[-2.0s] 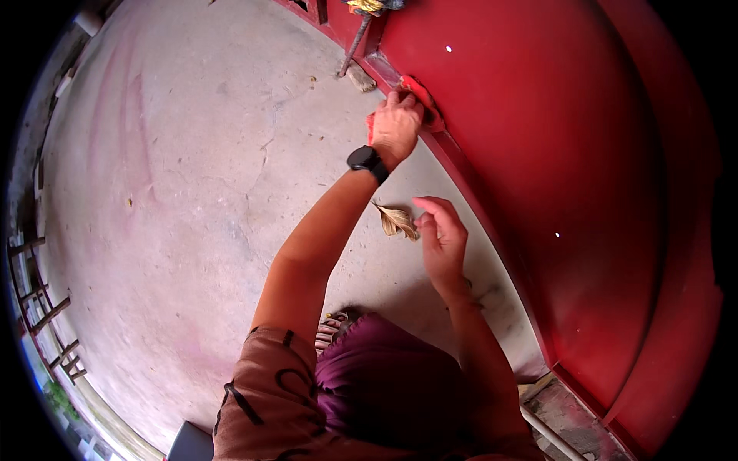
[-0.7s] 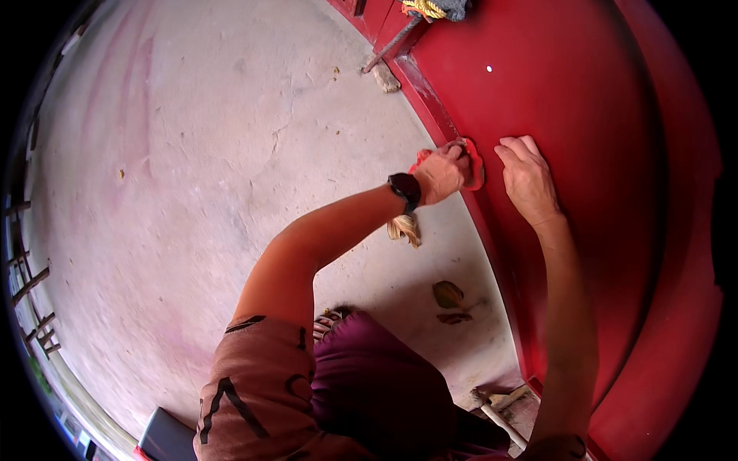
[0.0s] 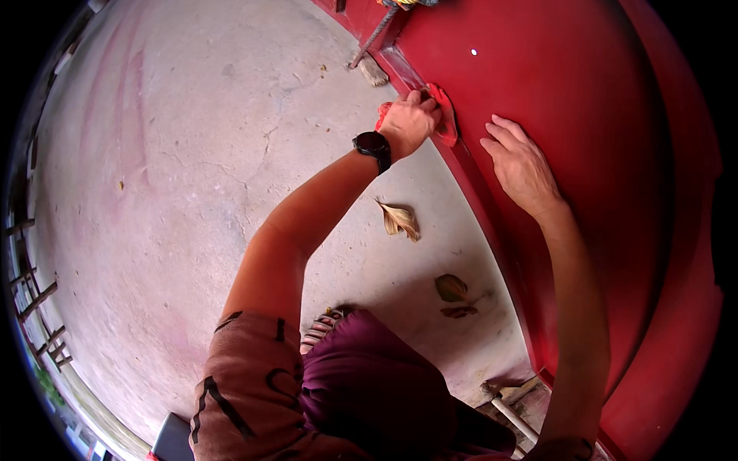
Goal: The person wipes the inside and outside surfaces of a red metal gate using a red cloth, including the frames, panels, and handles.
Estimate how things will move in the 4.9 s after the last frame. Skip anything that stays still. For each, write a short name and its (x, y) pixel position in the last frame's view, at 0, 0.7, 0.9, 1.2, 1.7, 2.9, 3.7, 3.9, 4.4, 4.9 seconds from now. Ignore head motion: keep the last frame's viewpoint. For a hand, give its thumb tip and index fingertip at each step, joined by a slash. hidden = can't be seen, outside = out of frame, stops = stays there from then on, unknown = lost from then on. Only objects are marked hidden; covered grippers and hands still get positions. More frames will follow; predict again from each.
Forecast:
red cloth: (428, 114) (394, 141) (377, 144) (367, 221) (359, 113) (374, 216) (388, 57) (396, 57) (403, 76) (383, 59)
left hand: (423, 128)/(435, 110) (407, 113)/(403, 105) (402, 142)/(391, 146) (395, 232)/(394, 228) (394, 98)/(393, 67) (408, 227)/(405, 225) (409, 78)/(399, 55) (414, 83)/(411, 70) (406, 104)/(411, 93) (403, 74)/(403, 62)
right hand: (500, 155)/(491, 141) (499, 157)/(492, 146) (498, 156)/(490, 146) (496, 155)/(490, 146) (496, 156)/(489, 146) (494, 156)/(489, 152) (491, 159)/(486, 155) (491, 157)/(487, 154) (491, 158)/(488, 155) (491, 159)/(492, 160)

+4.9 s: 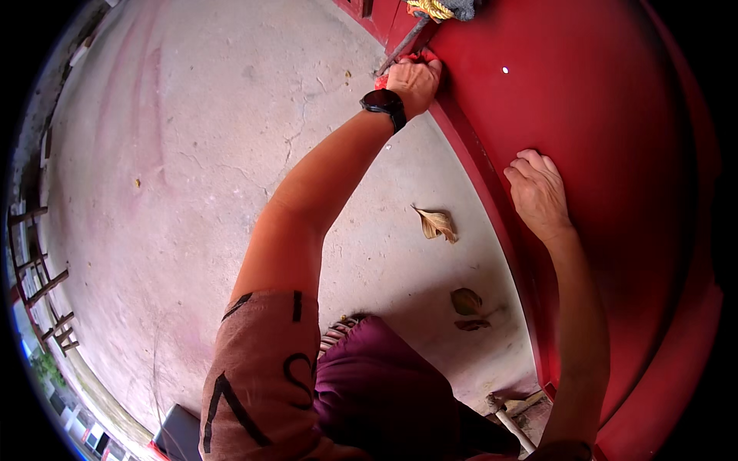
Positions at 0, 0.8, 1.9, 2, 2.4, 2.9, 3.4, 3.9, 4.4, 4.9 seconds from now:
red cloth: (408, 67) (420, 63) (422, 75) (446, 107) (406, 72) (432, 81) (479, 167) (474, 155) (495, 184) (492, 222)
left hand: (428, 83)/(429, 71) (435, 81)/(428, 70) (432, 96)/(433, 86) (446, 134)/(453, 123) (411, 101)/(419, 85) (434, 114)/(439, 89) (479, 194)/(493, 179) (484, 182)/(490, 168) (483, 205)/(500, 191) (491, 211)/(499, 196)
right hand: (516, 178)/(516, 178) (515, 178)/(516, 183) (513, 176)/(513, 181) (514, 178)/(514, 182) (514, 178)/(515, 182) (507, 177)/(505, 172) (543, 253)/(543, 235) (541, 261)/(544, 245) (544, 274)/(545, 261) (546, 273)/(546, 261)

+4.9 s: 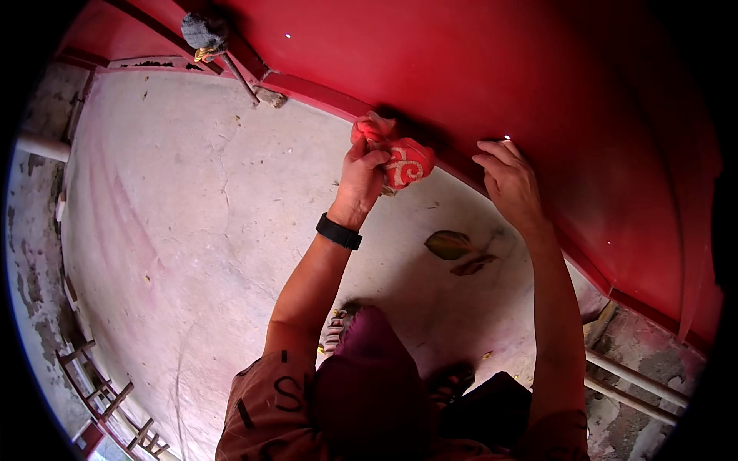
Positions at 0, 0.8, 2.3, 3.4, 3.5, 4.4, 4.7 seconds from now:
red cloth: (397, 156) (418, 126) (444, 219) (546, 236) (542, 233) (496, 220) (472, 223)
left hand: (385, 147)/(390, 130) (441, 119)/(432, 121) (455, 189)/(448, 178) (447, 189)/(464, 175) (446, 189)/(463, 175) (485, 238)/(487, 203) (456, 184)/(458, 192)
right hand: (492, 170)/(481, 158) (494, 167)/(483, 158) (467, 207)/(456, 170) (537, 241)/(545, 226) (527, 239)/(538, 222) (524, 223)/(512, 205) (508, 219)/(498, 205)

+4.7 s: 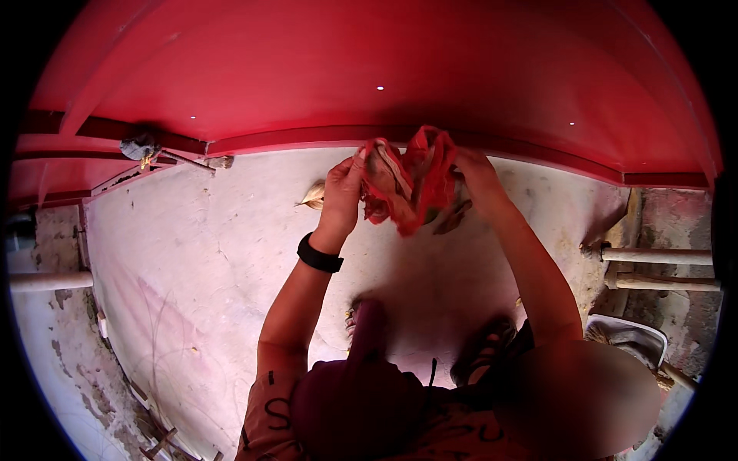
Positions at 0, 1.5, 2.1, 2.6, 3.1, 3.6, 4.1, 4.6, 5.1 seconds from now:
red cloth: (408, 180) (410, 210) (402, 178) (525, 142) (525, 127) (435, 86) (551, 105) (585, 135) (640, 183)
left hand: (365, 155)/(377, 160) (367, 170)/(361, 159) (371, 173)/(372, 162) (371, 170)/(376, 147) (404, 135)/(404, 122) (416, 121)/(415, 111) (411, 129)/(414, 118) (422, 132)/(426, 120) (455, 127)/(462, 109)
right hand: (444, 158)/(433, 152) (426, 201)/(407, 186) (406, 172)/(400, 161) (536, 132)/(533, 129) (546, 115)/(541, 112) (480, 81)/(475, 73) (569, 91)/(562, 86) (601, 120)/(598, 125) (651, 183)/(649, 176)

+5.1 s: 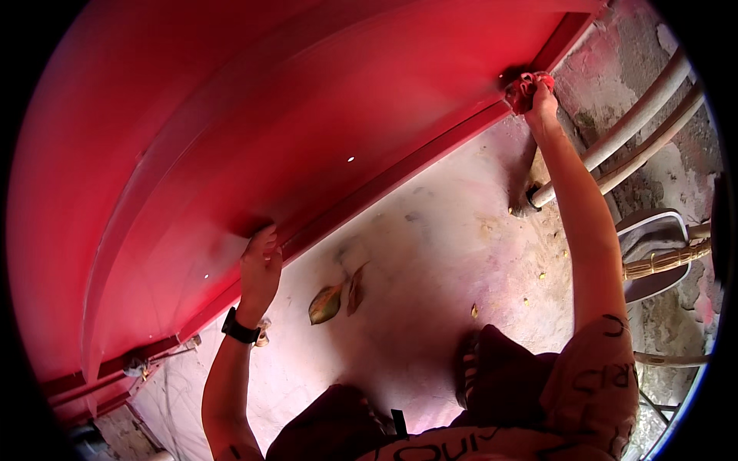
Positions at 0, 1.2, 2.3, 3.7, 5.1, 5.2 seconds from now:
red cloth: (527, 92) (502, 112) (266, 290) (509, 125) (323, 285) (332, 285)
left hand: (276, 249)/(273, 229) (277, 222)/(283, 217) (218, 258)/(227, 242) (303, 267)/(301, 248) (299, 242)/(297, 228) (302, 241)/(299, 225)
right hand: (539, 80)/(530, 75) (494, 121)/(498, 108) (255, 295)/(243, 288) (495, 121)/(501, 116) (322, 272)/(327, 267) (326, 277)/(342, 277)

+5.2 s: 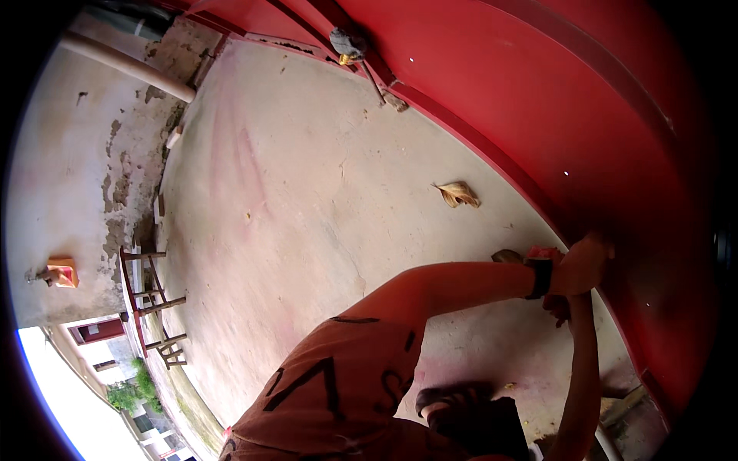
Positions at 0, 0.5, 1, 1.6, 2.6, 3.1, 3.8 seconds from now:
red cloth: (551, 282) (521, 391) outside hidden (56, 324) (64, 295) (62, 275)
left hand: (601, 267)/(609, 259) (563, 330)/(572, 322) outside unknown
right hand: (563, 280)/(558, 288) (532, 390)/(527, 377) outside unknown

